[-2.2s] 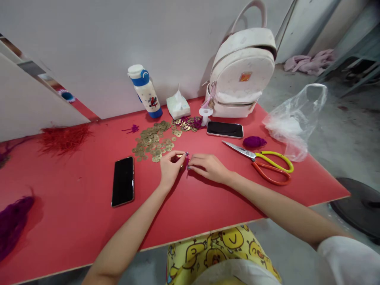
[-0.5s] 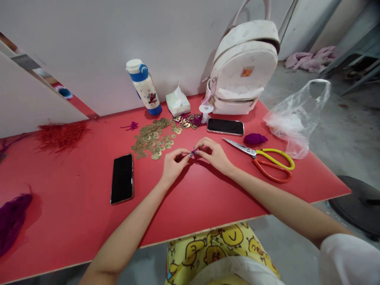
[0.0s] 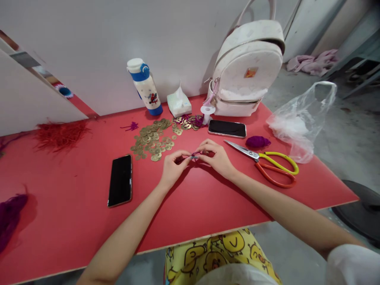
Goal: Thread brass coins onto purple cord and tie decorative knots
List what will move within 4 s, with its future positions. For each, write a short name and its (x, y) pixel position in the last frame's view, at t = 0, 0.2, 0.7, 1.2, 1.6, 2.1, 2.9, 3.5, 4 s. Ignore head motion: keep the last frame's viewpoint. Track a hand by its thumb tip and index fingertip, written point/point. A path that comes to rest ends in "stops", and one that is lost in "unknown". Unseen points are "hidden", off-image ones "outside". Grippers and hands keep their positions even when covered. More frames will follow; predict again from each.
right hand: (195, 155)/(194, 155) (195, 154)/(195, 154) (195, 155)/(195, 157) (195, 154)/(195, 155) (194, 157)/(194, 156) (196, 158)/(197, 157) (198, 154)/(200, 154) (192, 161)/(194, 163) (193, 163)/(194, 164)

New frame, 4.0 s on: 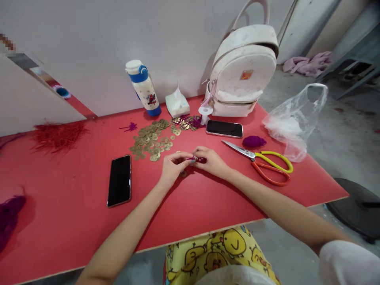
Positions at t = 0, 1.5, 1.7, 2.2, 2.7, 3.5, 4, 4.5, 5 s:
left hand: (193, 161)/(193, 158) (191, 159)/(193, 157) (192, 159)/(194, 158) (192, 157)/(192, 158) (188, 153)/(190, 157) (194, 162)/(195, 163) (187, 155)/(189, 157) (191, 157)/(192, 159) (188, 155)/(189, 156)
right hand: (191, 163)/(192, 164) (204, 142)/(201, 150) (205, 141)/(202, 149) (204, 140)/(202, 141) (191, 158)/(190, 158) (194, 155)/(194, 156) (191, 158)/(194, 162) (194, 154)/(196, 161) (190, 164)/(187, 167)

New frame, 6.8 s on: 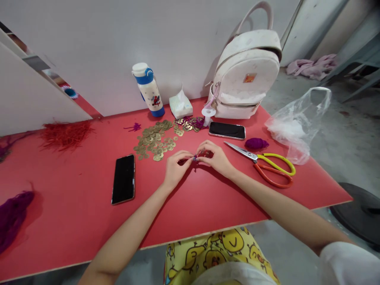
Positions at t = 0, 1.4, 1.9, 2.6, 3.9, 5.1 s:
right hand: (195, 158)/(197, 156) (195, 160)/(196, 161) (192, 165)/(193, 161) (197, 154)/(197, 153) (201, 148)/(201, 153) (192, 163)/(192, 163)

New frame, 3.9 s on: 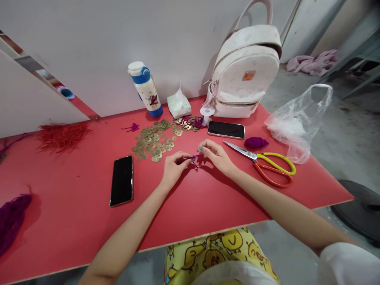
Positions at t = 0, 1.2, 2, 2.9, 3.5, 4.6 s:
right hand: (200, 148)/(199, 154) (191, 163)/(191, 164) (196, 153)/(197, 157) (203, 145)/(203, 150) (202, 146)/(200, 144) (196, 156)/(194, 160)

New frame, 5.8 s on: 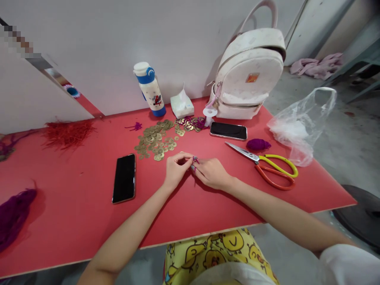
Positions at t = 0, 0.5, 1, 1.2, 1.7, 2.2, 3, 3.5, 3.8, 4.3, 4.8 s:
right hand: (194, 167)/(195, 170) (201, 158)/(200, 162) (200, 157)/(200, 163) (201, 153)/(202, 161) (203, 152)/(199, 153) (197, 156)/(198, 155) (197, 159)/(199, 158) (199, 156)/(197, 156) stops

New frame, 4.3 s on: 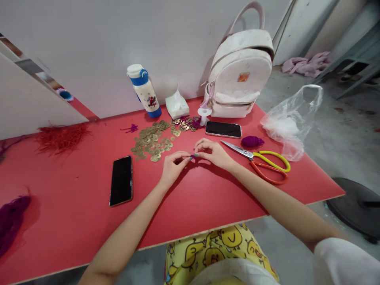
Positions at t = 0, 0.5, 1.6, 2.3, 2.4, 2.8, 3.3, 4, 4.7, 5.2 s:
right hand: (195, 154)/(195, 156) (194, 156)/(195, 155) (190, 164)/(192, 164) (189, 161)/(193, 161) (192, 156)/(195, 161) (193, 154)/(196, 160) (195, 151)/(200, 161) (194, 151)/(196, 155) (192, 160)/(189, 161) (193, 155)/(192, 157)

